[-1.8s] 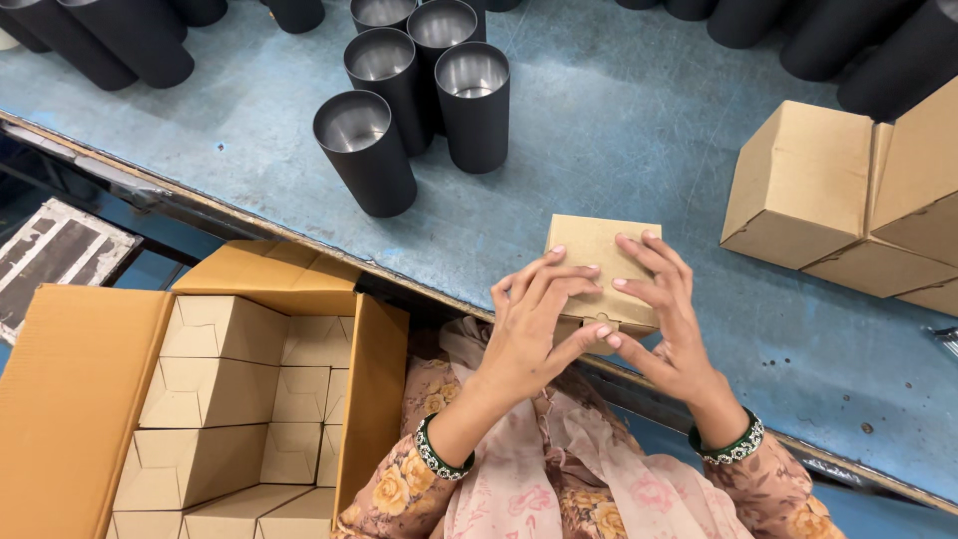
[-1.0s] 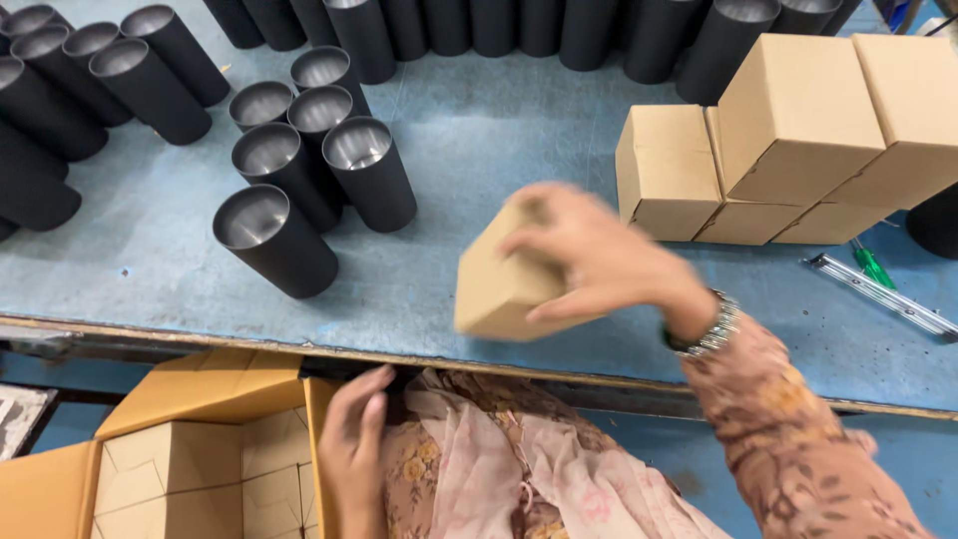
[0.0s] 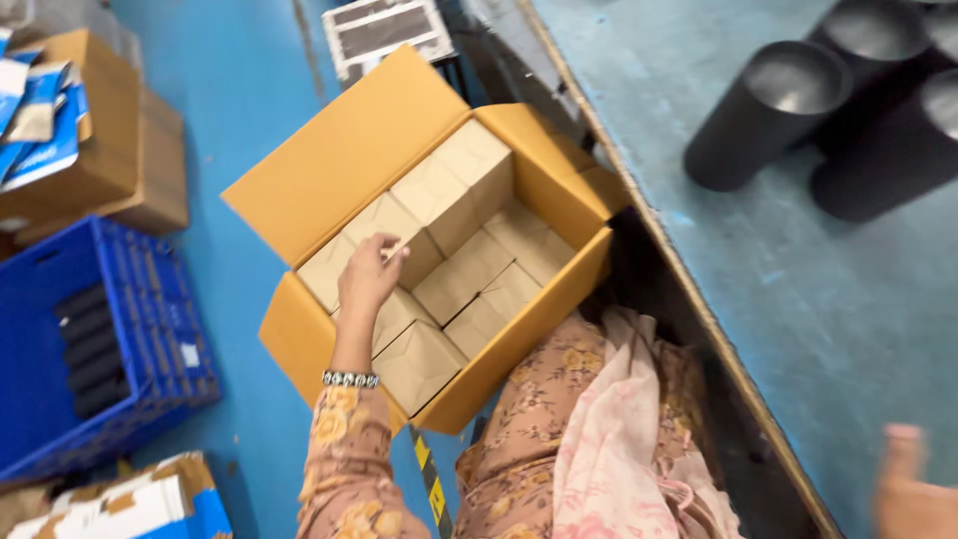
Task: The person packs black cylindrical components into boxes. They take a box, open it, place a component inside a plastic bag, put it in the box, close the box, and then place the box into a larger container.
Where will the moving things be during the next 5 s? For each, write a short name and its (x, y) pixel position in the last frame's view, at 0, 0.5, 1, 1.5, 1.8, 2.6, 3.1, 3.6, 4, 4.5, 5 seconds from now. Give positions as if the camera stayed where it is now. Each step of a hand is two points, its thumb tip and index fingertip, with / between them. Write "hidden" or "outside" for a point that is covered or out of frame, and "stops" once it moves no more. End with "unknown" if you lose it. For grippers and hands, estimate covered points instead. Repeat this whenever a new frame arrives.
small brown cardboard box: (383, 228) (361, 244) (404, 270) (720, 366) (926, 439) (937, 438) outside (956, 458) (891, 426) (943, 462) (939, 458)
left hand: (407, 249)/(397, 240) (415, 228)/(366, 201) (432, 288)/(401, 232) (602, 330)/(632, 264) (741, 375)/(731, 301) (921, 463)/outside (932, 500)/outside outside (802, 321)/(841, 332) (938, 490)/outside (912, 479)/outside
right hand: (771, 404)/(851, 379) (736, 390)/(796, 375) (712, 385)/(753, 356) (726, 467)/(886, 408) (819, 460)/outside (799, 448)/(940, 531) (806, 446)/(943, 531) (800, 446)/(939, 535) (802, 444)/(942, 532) outside outside

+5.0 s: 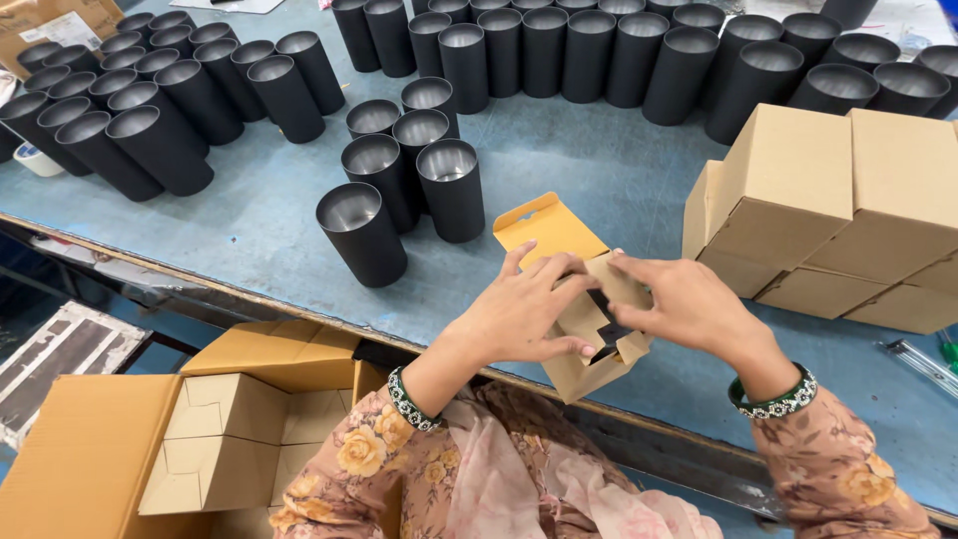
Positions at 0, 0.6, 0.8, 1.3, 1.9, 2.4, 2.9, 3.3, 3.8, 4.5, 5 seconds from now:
small brown cardboard box: (593, 329) (594, 330) (596, 328) (577, 312) (579, 318) (582, 322) (588, 314) (578, 316) (586, 319) (510, 316) (569, 322)
black cylindrical cup: hidden (592, 316) (596, 314) (580, 291) (585, 294) (592, 296) (600, 299) (600, 299) (600, 299) (502, 312) (471, 223)
clear plastic bag: hidden (592, 309) (596, 308) (580, 285) (587, 288) (605, 305) (586, 292) (602, 302) (600, 299) (503, 305) (552, 260)
left hand: (591, 354)/(589, 281) (567, 372)/(543, 326) (569, 392)/(538, 343) (535, 299)/(532, 270) (558, 310)/(555, 292) (596, 314)/(603, 311) (526, 279)/(520, 269) (594, 305)/(604, 304) (577, 333)/(644, 251) (530, 355)/(520, 344) (464, 309)/(442, 300)
right hand: (625, 306)/(618, 257) (667, 293)/(650, 258) (660, 294)/(639, 269) (643, 307)/(639, 268) (619, 354)/(595, 296) (632, 349)/(640, 346) (621, 349)/(635, 340) (617, 347)/(627, 337) (600, 371)/(640, 288) (523, 376)/(546, 299) (565, 363)/(583, 316)

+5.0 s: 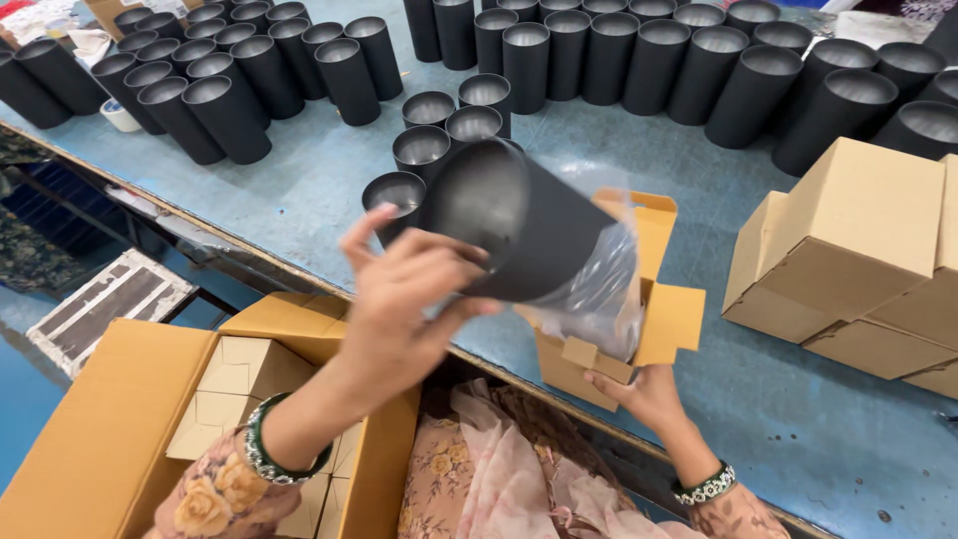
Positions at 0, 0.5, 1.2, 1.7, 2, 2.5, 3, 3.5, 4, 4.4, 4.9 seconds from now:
small brown cardboard box: (599, 337) (608, 328) (606, 335) (606, 335) (606, 335) (586, 323) (572, 354) (583, 348) (588, 350) (588, 342) (588, 335)
black cylindrical cup: (516, 222) (456, 218) (420, 215) (457, 222) (466, 221) stops
clear plastic bag: (591, 269) (580, 206) (703, 194) (587, 325) (588, 319) (590, 308) (587, 357) (579, 346) hidden hidden hidden
left hand: (497, 305)/(476, 293) (445, 264)/(422, 234) (419, 279)/(401, 260) (466, 231)/(466, 214) (532, 315)/(551, 235) (557, 325)/(585, 319) (583, 352)/(612, 342) (532, 292)/(547, 269) (574, 324)/(575, 283) (574, 353)/(577, 321) (573, 370)/(591, 353)
right hand: (589, 377)/(614, 332) (639, 378)/(692, 315) (711, 255)/(693, 236) (618, 328)/(621, 325) (623, 327)/(623, 321) (686, 366)/(732, 310) (576, 396)/(629, 330) (596, 402)/(637, 321) (601, 387)/(614, 341) (587, 398)/(597, 360) (610, 397)/(609, 405)

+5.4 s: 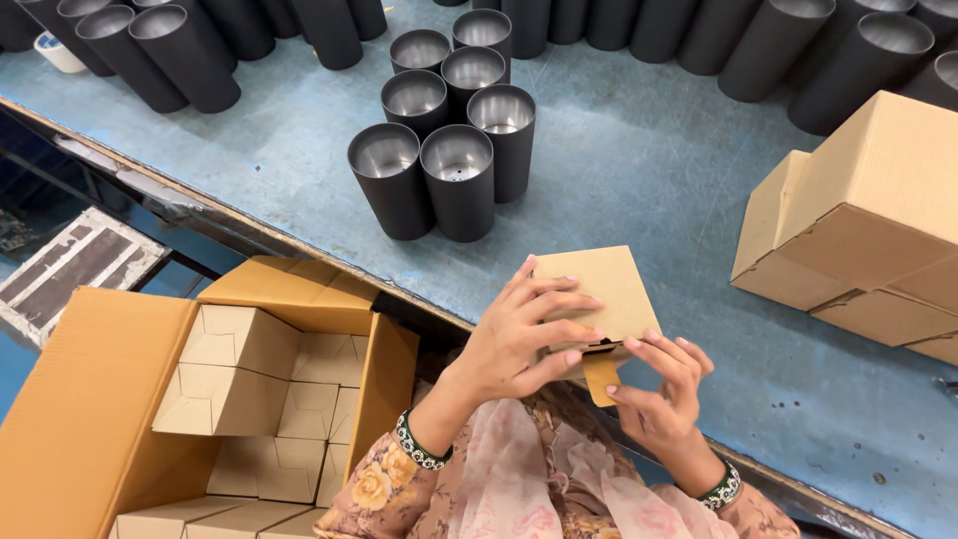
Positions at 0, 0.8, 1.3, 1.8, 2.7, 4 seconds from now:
small brown cardboard box: (590, 307) (591, 313) (592, 313) (592, 300) outside hidden
left hand: (579, 359)/(596, 337) (581, 359)/(589, 342) (582, 359)/(590, 344) (584, 351)/(591, 336) (396, 357)/(406, 332) (349, 367)/(347, 356)
right hand: (616, 377)/(617, 390) (600, 378)/(600, 350) (600, 377)/(607, 374) (598, 349)/(618, 339) outside unknown

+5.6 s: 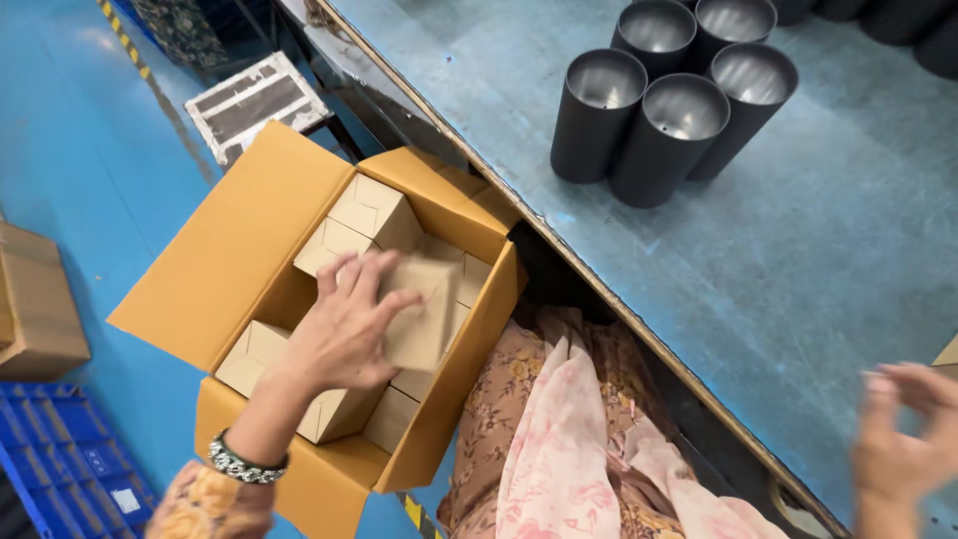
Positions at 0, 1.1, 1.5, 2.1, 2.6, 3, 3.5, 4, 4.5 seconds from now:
small brown cardboard box: (407, 314) (769, 315) (766, 313) (770, 317) (761, 316) (747, 320) (749, 315) (771, 302) (770, 308)
left hand: (397, 366)/(419, 299) (715, 369)/(717, 296) (717, 380)/(724, 329) (731, 370)/(741, 323) (728, 353)/(723, 337) (703, 359)/(670, 339) (692, 358)/(654, 331) (731, 372)/(736, 356) (726, 368)/(733, 357)
right hand: (853, 396)/(875, 391) (726, 374)/(849, 342) (720, 373)/(846, 339) (717, 376)/(842, 346) (716, 378)/(835, 341) (708, 380)/(823, 350) (711, 374)/(828, 337) (806, 369)/(854, 294) (824, 298)/(820, 236)

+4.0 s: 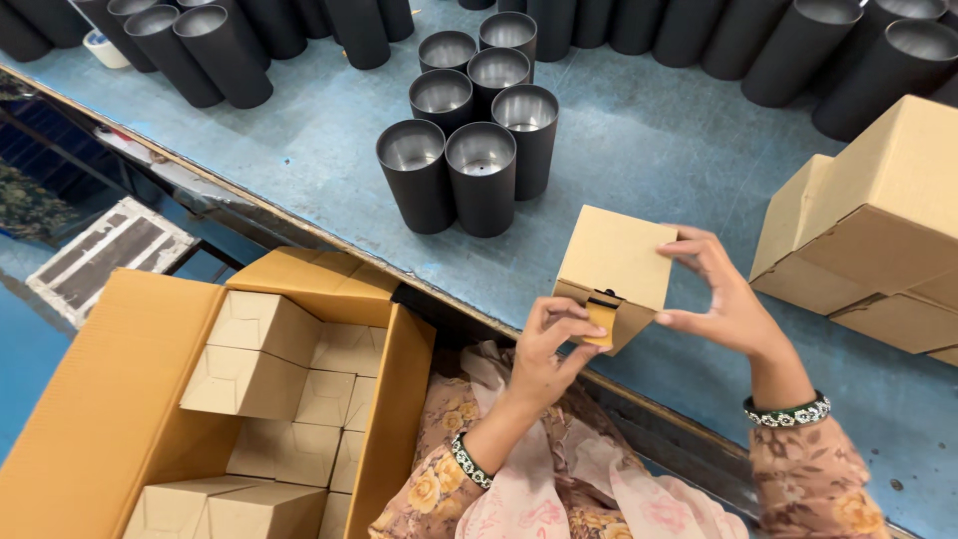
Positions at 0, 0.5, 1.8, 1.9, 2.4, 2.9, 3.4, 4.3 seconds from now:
clear plastic bag: hidden (608, 284) (611, 276) (613, 258) (612, 257) (619, 261) (628, 269) (641, 270)
left hand: (601, 346)/(597, 331) (595, 344)/(593, 333) (603, 256)/(585, 207) (591, 231)/(577, 192) (529, 249)/(544, 233) (562, 240)/(568, 225) (599, 274)/(584, 265) (624, 287)/(606, 281)
right hand: (652, 321)/(658, 249) (628, 262)/(614, 214) (631, 304)/(625, 238) (645, 300)/(648, 232) (676, 311)/(700, 278) (694, 300)/(695, 251) (636, 313)/(630, 274) (659, 267)/(654, 260)

